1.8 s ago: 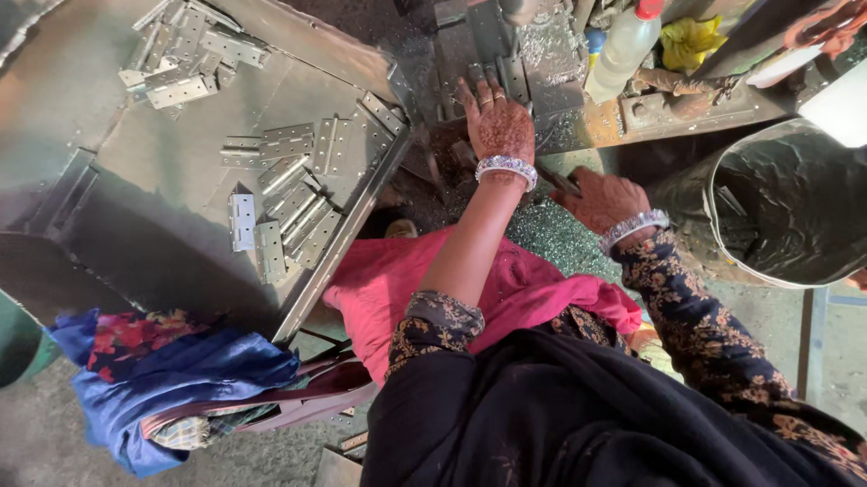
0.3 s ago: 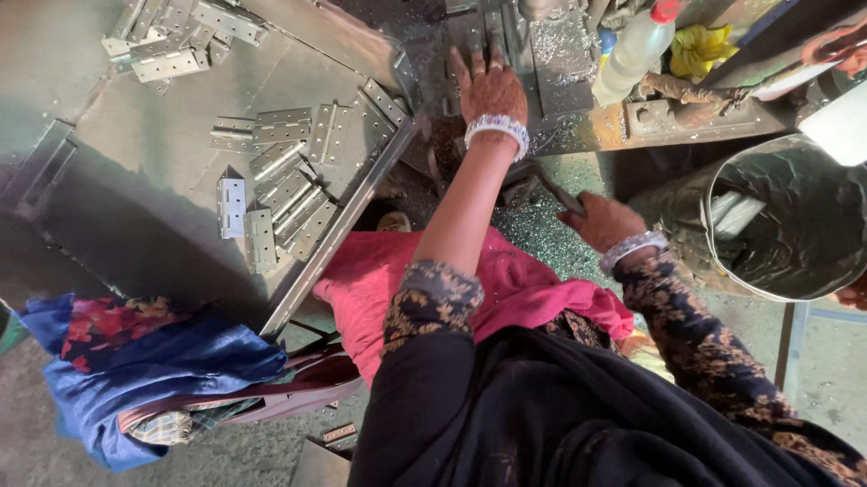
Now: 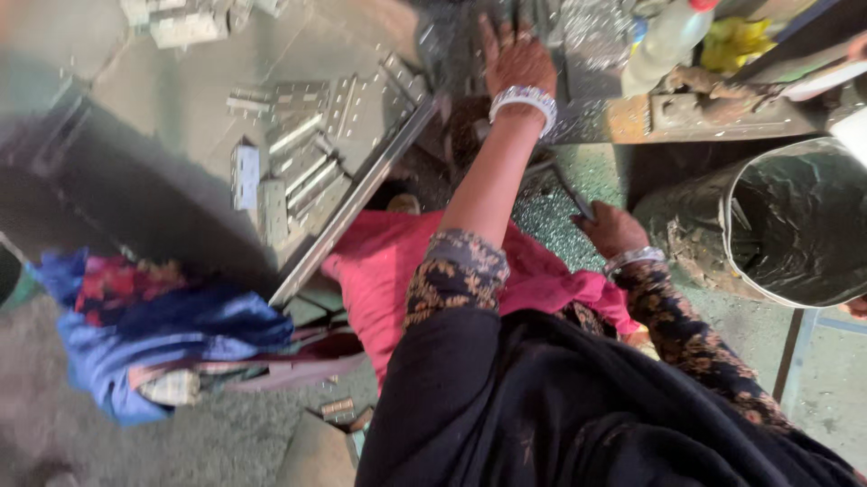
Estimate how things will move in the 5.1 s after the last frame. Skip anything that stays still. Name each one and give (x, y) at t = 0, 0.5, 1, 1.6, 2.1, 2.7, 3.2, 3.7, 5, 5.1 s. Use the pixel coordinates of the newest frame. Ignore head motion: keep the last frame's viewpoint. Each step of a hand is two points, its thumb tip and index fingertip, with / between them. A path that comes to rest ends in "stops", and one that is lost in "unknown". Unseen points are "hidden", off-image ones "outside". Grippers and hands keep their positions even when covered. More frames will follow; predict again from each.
bent metal lever handle: (562, 177) (562, 159) (566, 165) (566, 164) (575, 174) hidden hidden hidden (561, 159) (562, 159)
steel hinge: (516, 16) (498, 11) (514, 17) hidden hidden hidden hidden hidden hidden hidden
steel hinge: hidden hidden hidden (551, 112) (341, 144) (354, 205) (354, 187) (351, 179) hidden hidden
steel hinge: (344, 112) (344, 112) (344, 112) (344, 112) (344, 112) (344, 112) (336, 124) (337, 163) hidden hidden
left hand: (540, 55)/(534, 42) (533, 69)/(524, 45) (532, 70)/(528, 51) (542, 127)/(537, 107) (321, 137)/(317, 132) (338, 214)/(330, 192) (325, 190)/(329, 173) (339, 185)/(328, 170) (286, 93)/(237, 80) (310, 95)/(266, 74)
right hand: (571, 213)/(593, 214) (572, 190)/(602, 187) (570, 196)/(598, 193) (570, 193)/(599, 189) (476, 183)/(486, 158) (365, 124)/(345, 96) (329, 143)/(340, 103) (368, 80)/(374, 73) (610, 194)/(622, 181) (612, 194)/(626, 184)

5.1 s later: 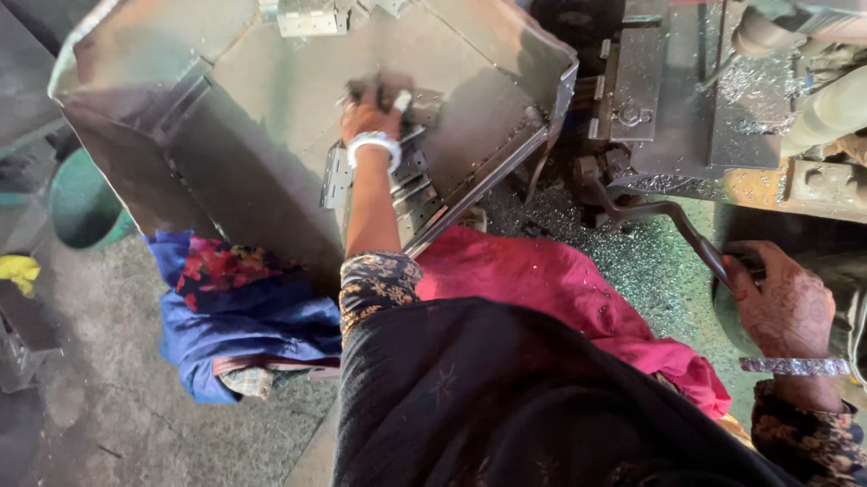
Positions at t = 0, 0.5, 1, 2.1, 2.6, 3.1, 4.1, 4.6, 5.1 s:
bent metal lever handle: (684, 223) (683, 231) (692, 244) (738, 282) outside outside outside (769, 301) (727, 245)
steel hinge: (413, 107) (501, 111) hidden hidden hidden hidden hidden hidden hidden
shiny steel hinge: (335, 177) (343, 167) (381, 160) (367, 142) (615, 262) (646, 122) hidden hidden hidden
steel hinge: hidden hidden hidden hidden (592, 260) (638, 209) (579, 264) (672, 133) (674, 113)
left hand: (411, 100)/(372, 73) (355, 158)/(346, 163) (380, 159)/(352, 124) (363, 136)/(357, 120) (598, 246)/(590, 220) (595, 71)/(592, 38) (586, 282)/(588, 245) (667, 170)/(677, 126) (660, 148)/(645, 133)
right hand: (724, 263)/(742, 254) (719, 253)/(741, 256) (703, 253)/(726, 246) (684, 257)/(714, 236) (588, 258)/(584, 243) (634, 230)/(647, 215) (598, 283)/(603, 252) (686, 264)/(714, 253) (677, 259)/(700, 256)

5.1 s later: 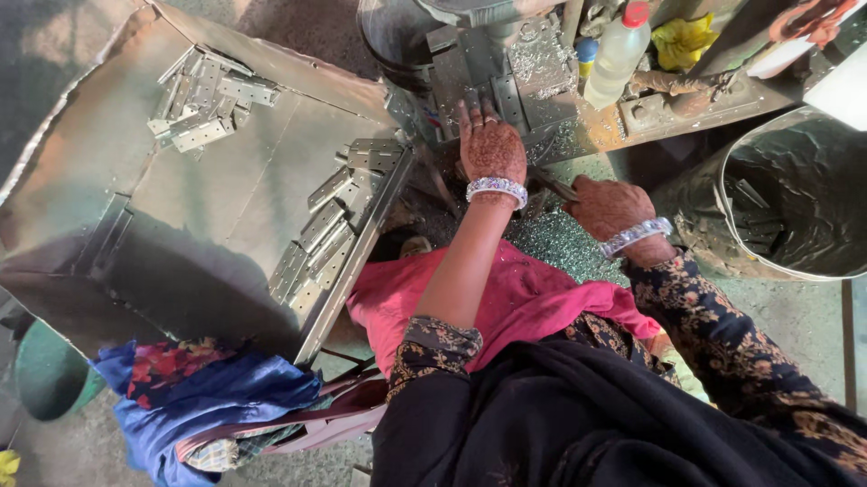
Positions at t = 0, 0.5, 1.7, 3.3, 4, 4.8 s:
bent metal lever handle: (550, 183) (546, 188) (550, 189) (558, 199) (558, 199) (552, 202)
steel hinge: (508, 103) (509, 104) (491, 99) (482, 236) (502, 157) (507, 102)
left hand: (509, 132)/(497, 125) (515, 132)/(498, 113) (473, 153)/(490, 101) (480, 271)/(480, 231) (507, 192)/(509, 163) (516, 130)/(495, 118)
right hand: (569, 213)/(587, 204) (569, 216)/(592, 212) (567, 217)/(592, 209) (595, 177)/(653, 33) (677, 186)/(763, 103) (567, 234)/(589, 230)

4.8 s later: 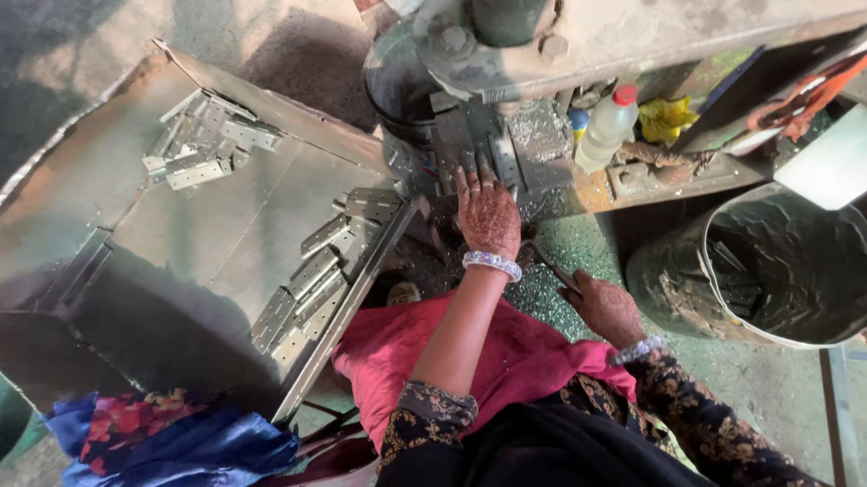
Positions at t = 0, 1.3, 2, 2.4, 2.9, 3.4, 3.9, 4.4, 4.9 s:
bent metal lever handle: (545, 258) (547, 248) (549, 250) (550, 249) (544, 255) (550, 242) (543, 238) (544, 258) (544, 253)
steel hinge: (504, 162) (501, 146) (502, 146) (495, 137) (475, 122) hidden hidden hidden hidden
steel hinge: hidden hidden hidden hidden hidden (488, 204) (508, 176) (497, 157) (487, 141)
left hand: (512, 189)/(492, 176) (501, 184)/(490, 169) (497, 190)/(495, 183) (494, 174)/(488, 169) (491, 163)/(485, 150) (500, 218)/(502, 197) (518, 195)/(503, 194) (512, 183)/(493, 169) (504, 176)/(493, 163)
right hand: (559, 290)/(580, 287) (561, 279)/(581, 283) (560, 279)/(578, 280) (558, 279)/(579, 279) (562, 281)/(580, 279) (563, 225)/(573, 213) (548, 252)/(568, 238) (556, 288)/(574, 285) (557, 281)/(573, 281)

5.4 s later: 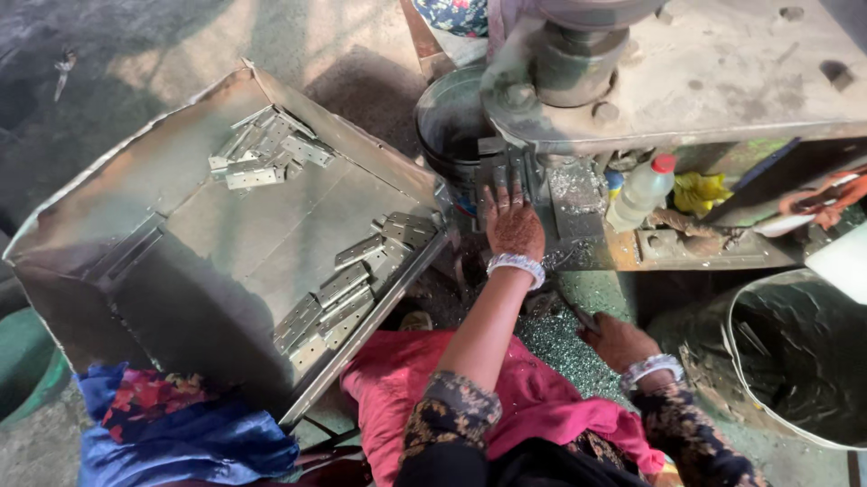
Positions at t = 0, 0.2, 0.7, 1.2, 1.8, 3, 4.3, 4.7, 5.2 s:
bent metal lever handle: (568, 300) (569, 307) (571, 286) (561, 269) (571, 261) (565, 305) (569, 294) (575, 291) (570, 286)
steel hinge: hidden hidden (363, 252) (382, 243) (508, 299) (534, 210) (526, 192) hidden hidden
steel hinge: hidden hidden hidden hidden hidden hidden hidden (551, 182) (536, 203)
left hand: (531, 212)/(526, 187) (537, 201)/(526, 185) (400, 255)/(383, 232) (385, 261)/(378, 237) (492, 301)/(494, 292) (545, 228)/(529, 212) (540, 237)/(525, 216) (558, 215)/(555, 198) (548, 224)/(526, 205)
right hand: (578, 332)/(597, 332) (582, 333)/(601, 332) (595, 303)/(610, 289) (558, 288)/(565, 272) (520, 307)/(511, 293) (579, 336)/(602, 331) (583, 306)/(602, 293) (579, 288)/(596, 274) (572, 315)/(587, 300)

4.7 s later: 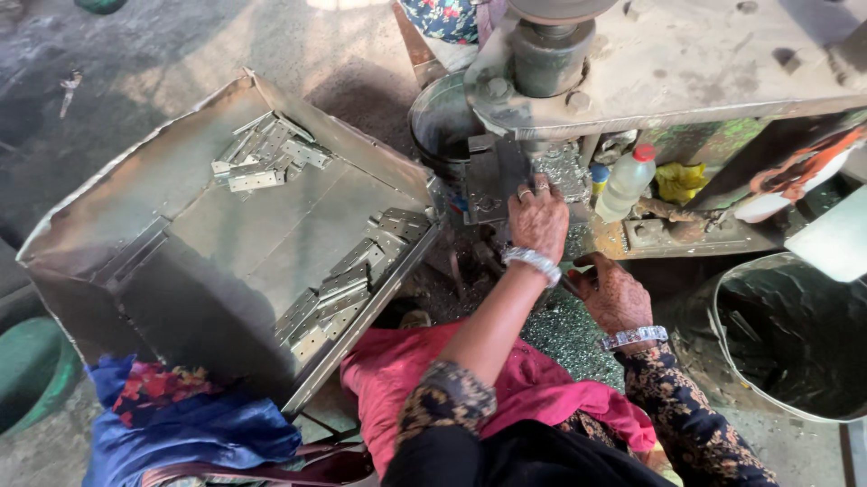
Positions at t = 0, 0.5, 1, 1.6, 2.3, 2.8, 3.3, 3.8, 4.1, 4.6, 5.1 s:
bent metal lever handle: (566, 280) (562, 277) (561, 295) (560, 297) (561, 277) (562, 277) (563, 279) (563, 299) (563, 285) (560, 296) (564, 298)
steel hinge: (539, 176) (526, 196) (526, 183) (511, 170) hidden hidden hidden hidden hidden hidden hidden
steel hinge: hidden hidden hidden hidden (399, 224) (409, 228) (514, 204) (527, 200) (528, 197) (524, 181) (512, 166)
left hand: (547, 207)/(544, 191) (538, 216)/(516, 199) (536, 215)/(521, 195) (526, 210)/(516, 190) (427, 245)/(425, 219) (406, 232)/(407, 226) (512, 219)/(510, 200) (537, 224)/(523, 204) (537, 223)/(519, 203) (535, 210)/(521, 189) (522, 205)/(514, 188)
right hand: (569, 275)/(585, 262) (565, 304)/(579, 290) (571, 318)/(591, 319) (567, 324)/(586, 326) (581, 281)/(593, 267) (581, 276)/(595, 268) (572, 286)/(595, 272) (569, 319)/(589, 314) (572, 314)/(593, 316) (572, 314)/(590, 316) (569, 323)/(590, 325)

